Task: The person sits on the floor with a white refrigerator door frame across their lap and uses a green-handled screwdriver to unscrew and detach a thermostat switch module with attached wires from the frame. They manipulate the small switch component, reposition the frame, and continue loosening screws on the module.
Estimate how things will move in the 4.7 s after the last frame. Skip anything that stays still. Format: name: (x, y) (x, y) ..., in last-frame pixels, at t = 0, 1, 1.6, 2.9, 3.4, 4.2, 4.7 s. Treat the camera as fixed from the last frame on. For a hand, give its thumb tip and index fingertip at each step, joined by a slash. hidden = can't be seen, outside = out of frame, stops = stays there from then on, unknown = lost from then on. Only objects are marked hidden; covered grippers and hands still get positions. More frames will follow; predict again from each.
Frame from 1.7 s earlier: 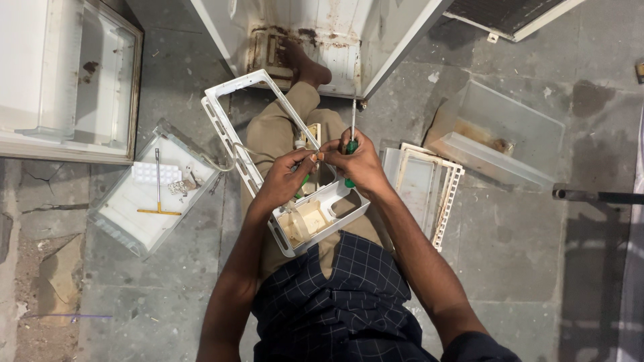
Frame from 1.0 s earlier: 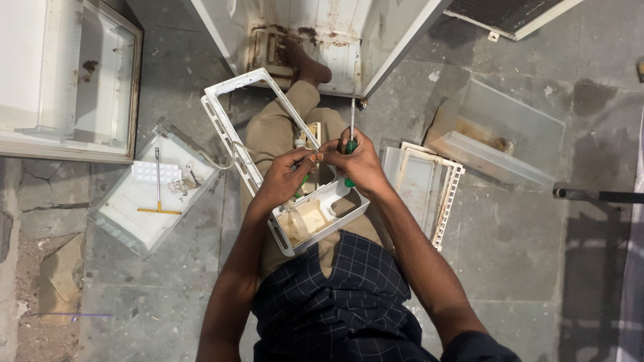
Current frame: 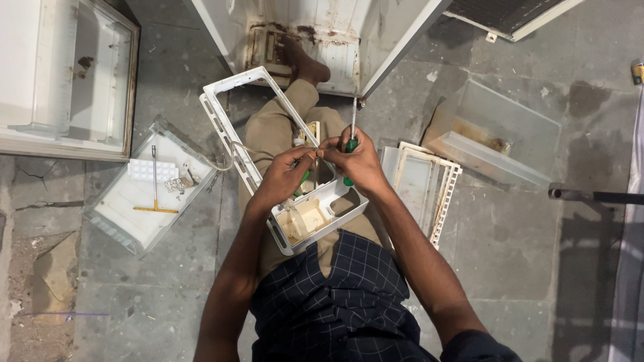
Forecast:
small switch module with wires: (317, 154) (316, 152) (316, 150) (315, 154) (314, 154) (308, 147) (306, 144)
left hand: (313, 156)/(322, 155) (310, 155)/(318, 157) (311, 154)/(320, 154) (311, 158)/(319, 156) (310, 157)/(317, 156) (305, 146)/(314, 144) (304, 143)/(308, 129)
right hand: (323, 152)/(345, 141) (321, 151)/(343, 140) (322, 149)/(343, 139) (320, 153)/(342, 143) (320, 154)/(341, 143) (333, 145)/(339, 136) (336, 140)/(330, 130)

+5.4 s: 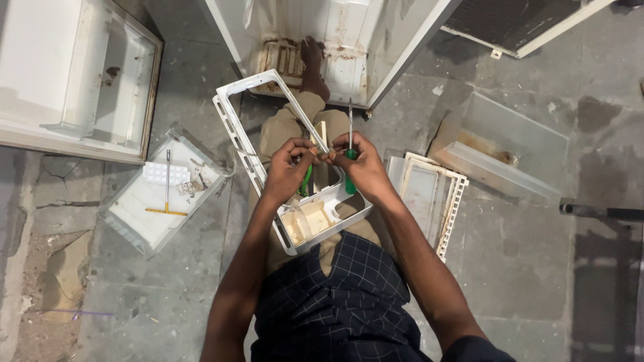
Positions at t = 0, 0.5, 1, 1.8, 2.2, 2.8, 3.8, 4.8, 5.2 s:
green-handled pliers: (306, 174) (297, 174) (289, 174) (290, 176) (290, 175) stops
small switch module with wires: (319, 154) (315, 147) (307, 145) (309, 147) (310, 147) (312, 151) (310, 145) (315, 143) (316, 144)
left hand: (317, 149)/(316, 143) (309, 150)/(310, 142) (301, 146)/(301, 140) (303, 150)/(304, 144) (304, 150)/(304, 143) (308, 153)/(310, 146) (305, 145)/(307, 138) (310, 147)/(311, 140) (311, 148)/(312, 141)

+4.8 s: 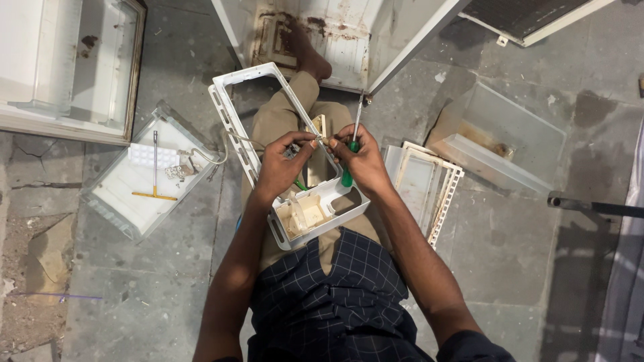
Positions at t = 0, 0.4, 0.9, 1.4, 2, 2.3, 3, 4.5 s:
right hand: (332, 141)/(338, 138) (331, 144)/(336, 140) (339, 143)/(349, 139) (337, 145)/(349, 142) (334, 147)/(335, 141) (336, 147)/(341, 144) (331, 147)/(345, 149) (333, 140)/(330, 132)

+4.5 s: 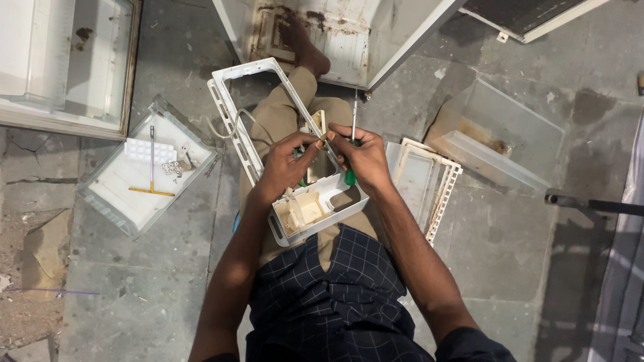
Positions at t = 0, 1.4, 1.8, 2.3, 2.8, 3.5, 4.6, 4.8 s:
left hand: (316, 146)/(318, 141) (317, 148)/(320, 141) (315, 147)/(318, 144) (318, 146)/(318, 140) (315, 147)/(317, 141) (316, 150)/(319, 143) (309, 139)/(310, 132) (315, 146)/(313, 126)

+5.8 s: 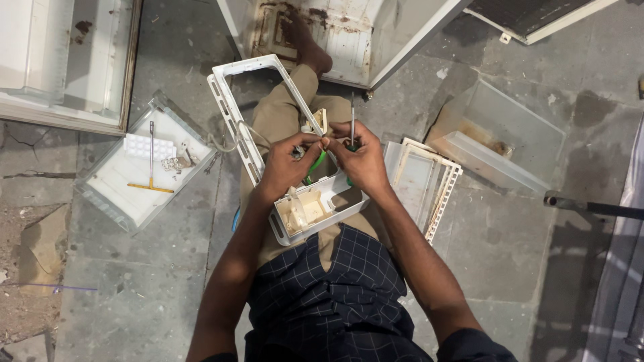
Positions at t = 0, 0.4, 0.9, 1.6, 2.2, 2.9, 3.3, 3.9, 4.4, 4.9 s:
green-handled screwdriver: (352, 146) (351, 146) (359, 145) (352, 147) (350, 147) (352, 144) (332, 148) stops
green-handled pliers: (313, 164) (312, 164) (310, 164) (306, 166) (302, 165) (301, 159) (288, 151) (292, 154) stops
small switch module with wires: (323, 142) (324, 143) (327, 141) (323, 147) (318, 136) (310, 133) (301, 133) stops
left hand: (321, 146)/(322, 138) (319, 145)/(320, 140) (322, 148)/(322, 140) (322, 153)/(324, 147) (314, 140)/(316, 134) (306, 134)/(310, 125) (283, 121)/(286, 112) (292, 124)/(297, 117) (292, 128)/(297, 121) (294, 129)/(300, 123)
right hand: (327, 140)/(332, 129) (326, 140)/(329, 136) (335, 136)/(337, 129) (324, 144)/(326, 138) (327, 138)/(326, 131) (335, 143)/(331, 121) (320, 148)/(320, 126) (324, 150)/(321, 117) (327, 151)/(324, 119) (331, 146)/(330, 113)

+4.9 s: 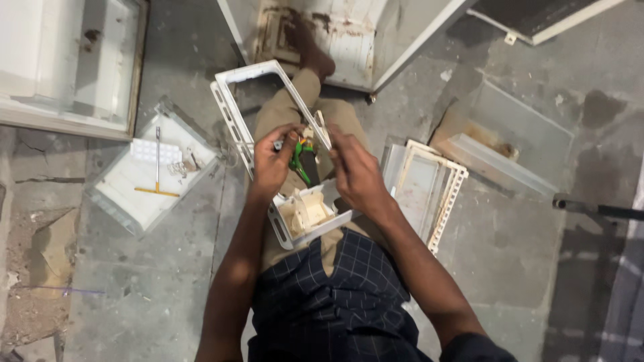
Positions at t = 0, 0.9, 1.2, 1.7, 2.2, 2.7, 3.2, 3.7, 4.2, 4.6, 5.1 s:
green-handled screwdriver: (337, 151) (346, 150) (355, 149) (354, 151) (343, 151) (346, 153) (347, 152) (347, 154) (349, 152) (349, 153) (355, 150)
green-handled pliers: (297, 157) (309, 166) (310, 170) (311, 173) (309, 170) (310, 167) (309, 168) (310, 167) (309, 170) stops
small switch module with wires: (307, 135) (321, 147) (330, 148) (330, 151) (324, 152) (323, 150) (324, 152) (323, 154) (326, 150) (324, 155) (325, 147)
left hand: (296, 133)/(302, 127) (317, 149)/(322, 141) (326, 161)/(327, 148) (329, 163)/(330, 151) (326, 163)/(328, 153) (325, 163)/(326, 154) (324, 163)/(326, 152) (323, 162)/(325, 153) (326, 159)/(326, 149) (324, 163)/(325, 153) (322, 155)/(323, 145)
right hand: (333, 150)/(332, 118) (330, 154)/(334, 138) (338, 147)/(339, 139) (335, 149)/(338, 138) (325, 150)/(326, 142) (327, 151)/(328, 141) (330, 152)/(327, 147) (327, 154)/(328, 153) (331, 150)/(325, 143) (327, 156)/(327, 151) (343, 143)/(326, 141)

